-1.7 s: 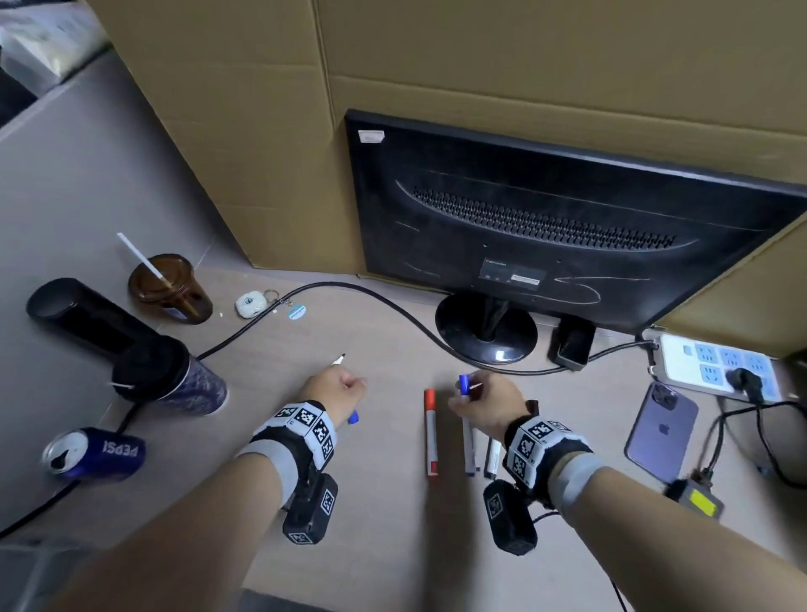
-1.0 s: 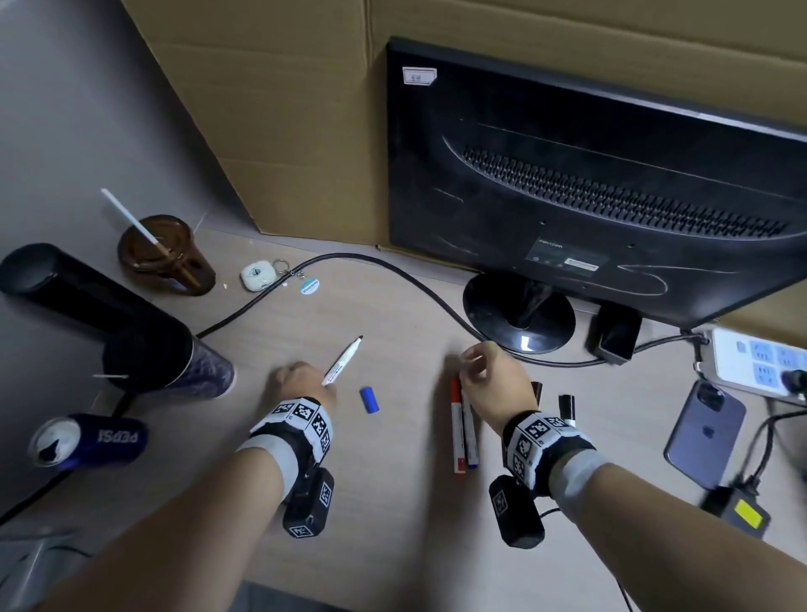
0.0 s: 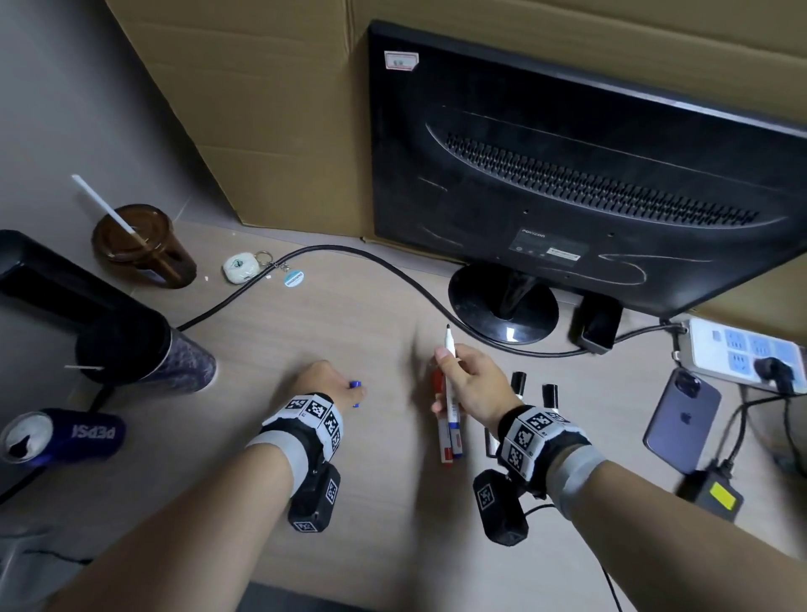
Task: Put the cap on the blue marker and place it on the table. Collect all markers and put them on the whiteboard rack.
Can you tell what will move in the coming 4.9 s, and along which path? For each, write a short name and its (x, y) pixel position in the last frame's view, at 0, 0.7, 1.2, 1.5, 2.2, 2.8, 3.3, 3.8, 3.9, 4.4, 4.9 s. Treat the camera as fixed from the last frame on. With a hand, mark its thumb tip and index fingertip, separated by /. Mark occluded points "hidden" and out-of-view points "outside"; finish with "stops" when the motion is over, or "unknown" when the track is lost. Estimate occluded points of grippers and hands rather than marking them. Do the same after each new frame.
blue whiteboard marker: (451, 389) (461, 361) (457, 378) (438, 383) (450, 385) (525, 376) (537, 409) (546, 432) (551, 437) (551, 437) (518, 401)
blue marker cap: (356, 389) (384, 370) (383, 361) (388, 362) (430, 374) hidden hidden hidden hidden hidden hidden
blue whiteboard marker: (456, 420) (456, 420) (456, 420) (456, 420) (456, 420) (456, 420) (456, 420) (456, 420) (456, 420) (457, 396) (485, 379)
red whiteboard marker: (443, 423) (443, 423) (443, 423) (443, 423) (443, 423) (443, 423) (443, 423) (443, 423) (444, 419) (444, 389) (470, 373)
left hand: (361, 391)/(351, 406) (384, 388)/(397, 373) (380, 353)/(385, 358) (386, 354)/(388, 360) (436, 362)/(423, 369) (436, 356)/(447, 371) (438, 370)/(440, 376) (466, 407)/(435, 417) (465, 408)/(444, 417) (453, 396)/(448, 403) (477, 399)/(480, 398)
right hand: (438, 349)/(438, 369) (453, 363)/(449, 384) (463, 396)/(458, 386) (448, 406)/(436, 390) (458, 398)/(443, 390) (513, 349)/(548, 400) (559, 332)/(545, 384) (536, 415)/(538, 418) (542, 421)/(543, 421) (544, 421)/(550, 414) (526, 382)/(530, 344)

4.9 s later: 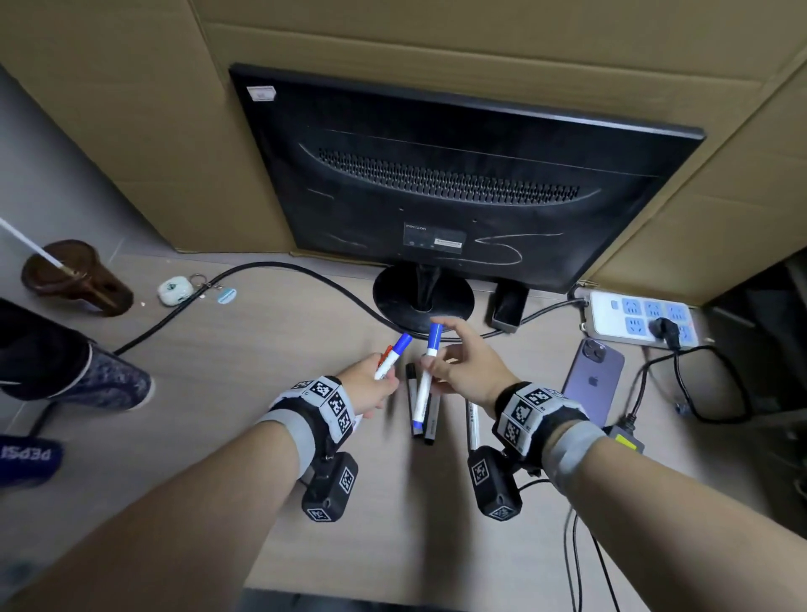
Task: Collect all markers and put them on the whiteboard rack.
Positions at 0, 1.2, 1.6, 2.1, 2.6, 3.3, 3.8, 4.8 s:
blue whiteboard marker: (426, 379) (392, 406) (372, 405) (347, 401) (309, 399) (223, 533) outside hidden
blue whiteboard marker: (390, 361) (382, 405) (366, 396) (343, 395) (301, 395) (208, 536) outside hidden
red whiteboard marker: (382, 360) (369, 428) (353, 437) (327, 440) (297, 491) (242, 585) outside hidden
slim black marker: (412, 394) (412, 394) (412, 394) (407, 377) (374, 393) (282, 520) outside hidden
black whiteboard marker: (432, 410) (432, 410) (432, 410) (416, 384) (383, 385) (295, 522) outside hidden
black whiteboard marker: (473, 420) (473, 420) (473, 420) (426, 412) (375, 403) (294, 566) outside hidden
left hand: (391, 382)/(391, 380) (420, 398)/(412, 402) (384, 401)/(389, 398) (359, 396)/(365, 395) (330, 384)/(321, 392) (259, 513)/(243, 516) outside unknown
right hand: (425, 359)/(428, 325) (411, 358)/(400, 342) (429, 396)/(488, 392) (412, 395)/(436, 379) (354, 362)/(359, 363) (264, 482)/(266, 503) outside unknown

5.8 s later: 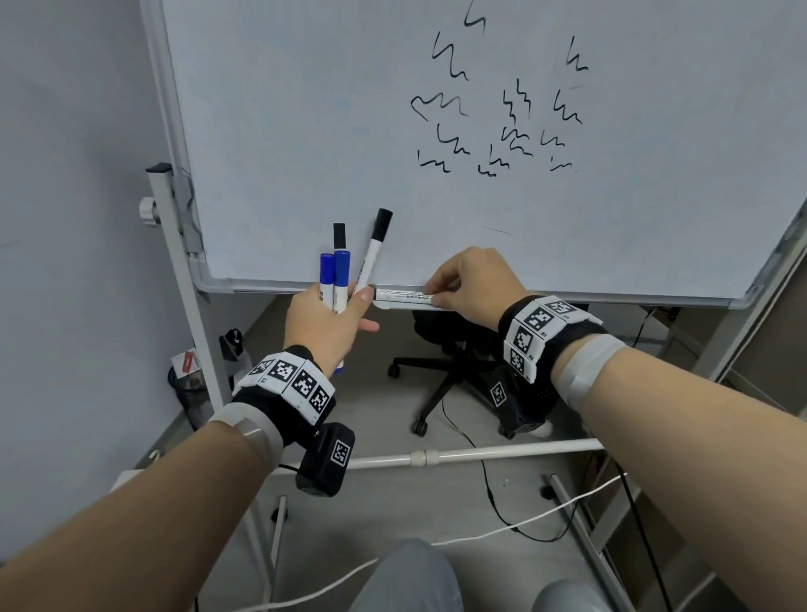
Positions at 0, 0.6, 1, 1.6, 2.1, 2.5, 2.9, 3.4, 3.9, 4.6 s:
blue whiteboard marker: (340, 298) (340, 299) (353, 294) (354, 291) (343, 288) (350, 292) (346, 284) (392, 310) (366, 288) (355, 286)
blue whiteboard marker: (327, 295) (326, 297) (338, 292) (337, 286) (327, 286) (333, 289) (330, 281) (375, 300) (350, 280) (341, 282)
slim black marker: (339, 246) (338, 247) (361, 244) (355, 236) (340, 239) (349, 245) (342, 234) (410, 262) (418, 282) (419, 290)
black whiteboard marker: (372, 255) (371, 255) (396, 257) (412, 274) (426, 288) (428, 295) stops
left hand: (367, 288)/(361, 296) (367, 289)/(360, 296) (382, 286)/(376, 292) (380, 283)/(386, 276) (359, 281)/(363, 282) (363, 285)/(364, 294) (364, 280)/(364, 286) (427, 306)/(419, 315) (400, 277)/(400, 277) (374, 282)/(369, 282)
right hand: (435, 299)/(427, 293) (429, 298)/(428, 290) (422, 237)/(436, 206) (421, 272)/(423, 262) (443, 283)/(440, 279) (445, 294)/(442, 290) (465, 248)/(462, 239) (425, 269)/(413, 249) (434, 282)/(433, 276) (435, 284)/(435, 279)

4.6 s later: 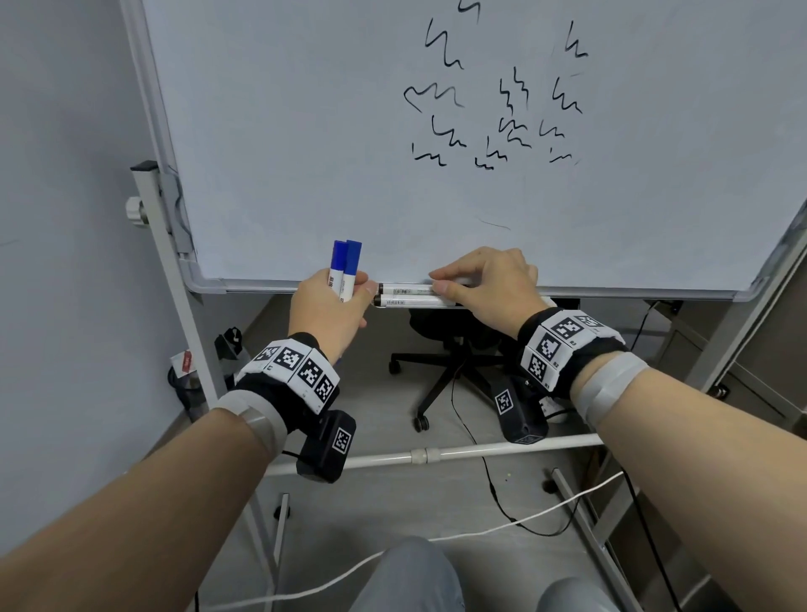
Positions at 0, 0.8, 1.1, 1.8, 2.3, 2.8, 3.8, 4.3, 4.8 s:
blue whiteboard marker: (348, 285) (483, 279) (552, 261) (547, 290) (563, 290) stops
blue whiteboard marker: (335, 280) (431, 283) (446, 262) (434, 267) (438, 274) (495, 296) (469, 254) (473, 263) (517, 274)
red whiteboard marker: hidden (440, 285) (457, 266) (444, 266) (449, 271) (509, 290) (533, 299) (526, 301) (540, 302)
slim black marker: (416, 288) (448, 286) (465, 286) stops
left hand: (370, 280)/(365, 280) (485, 282)/(471, 291) (499, 272)/(489, 271) (462, 260)/(468, 260) (464, 243)/(475, 260) (535, 280)/(521, 317) (469, 232)/(468, 254) (472, 258)/(475, 259) (523, 275)/(521, 264)
right hand: (432, 281)/(433, 276) (478, 246)/(469, 242) (535, 255)/(531, 247) (540, 291)/(540, 290) (536, 275)/(537, 278) (536, 251)/(520, 261) (565, 291)/(564, 289) (559, 296)/(557, 291) (562, 244)/(555, 228)

